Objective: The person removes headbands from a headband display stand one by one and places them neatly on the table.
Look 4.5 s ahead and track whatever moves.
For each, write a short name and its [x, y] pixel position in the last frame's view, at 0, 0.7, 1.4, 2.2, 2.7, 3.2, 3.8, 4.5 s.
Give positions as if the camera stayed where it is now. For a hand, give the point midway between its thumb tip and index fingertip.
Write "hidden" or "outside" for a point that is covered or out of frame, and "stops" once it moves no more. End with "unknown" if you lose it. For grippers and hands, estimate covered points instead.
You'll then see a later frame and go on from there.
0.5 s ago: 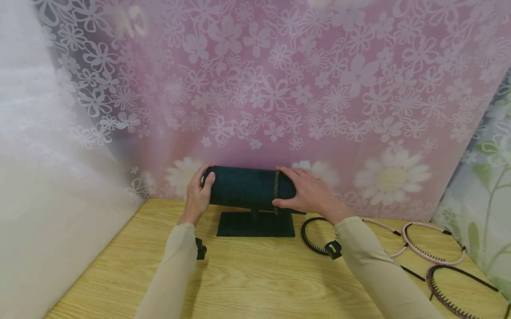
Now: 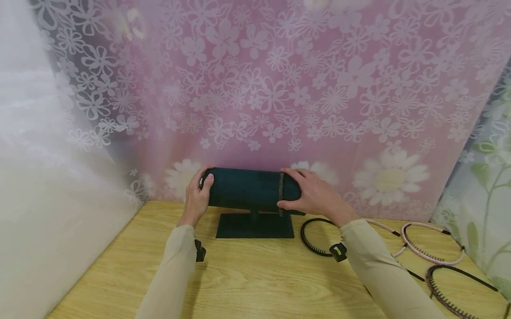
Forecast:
dark toothed headband: [281, 193] [284, 194] [288, 194] [296, 195] [298, 195] [302, 196] [305, 195] [306, 193]
right hand: [286, 186] [290, 187] [294, 187] [300, 188] [303, 189] [305, 189] [307, 190] [311, 194]

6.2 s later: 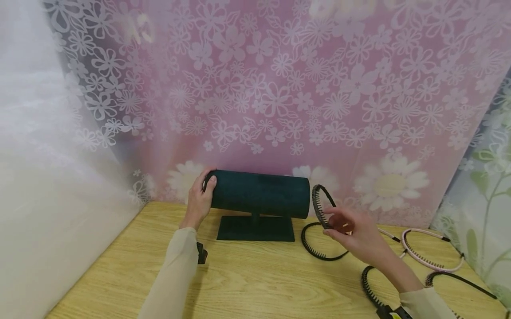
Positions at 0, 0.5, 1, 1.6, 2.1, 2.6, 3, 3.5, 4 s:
dark toothed headband: [324, 207] [328, 227] [328, 246] [321, 266] [321, 283] [325, 288] [327, 286] stops
right hand: [328, 222] [330, 244] [327, 263] [318, 285] [318, 303] [322, 308] [324, 305] [323, 302] [326, 299]

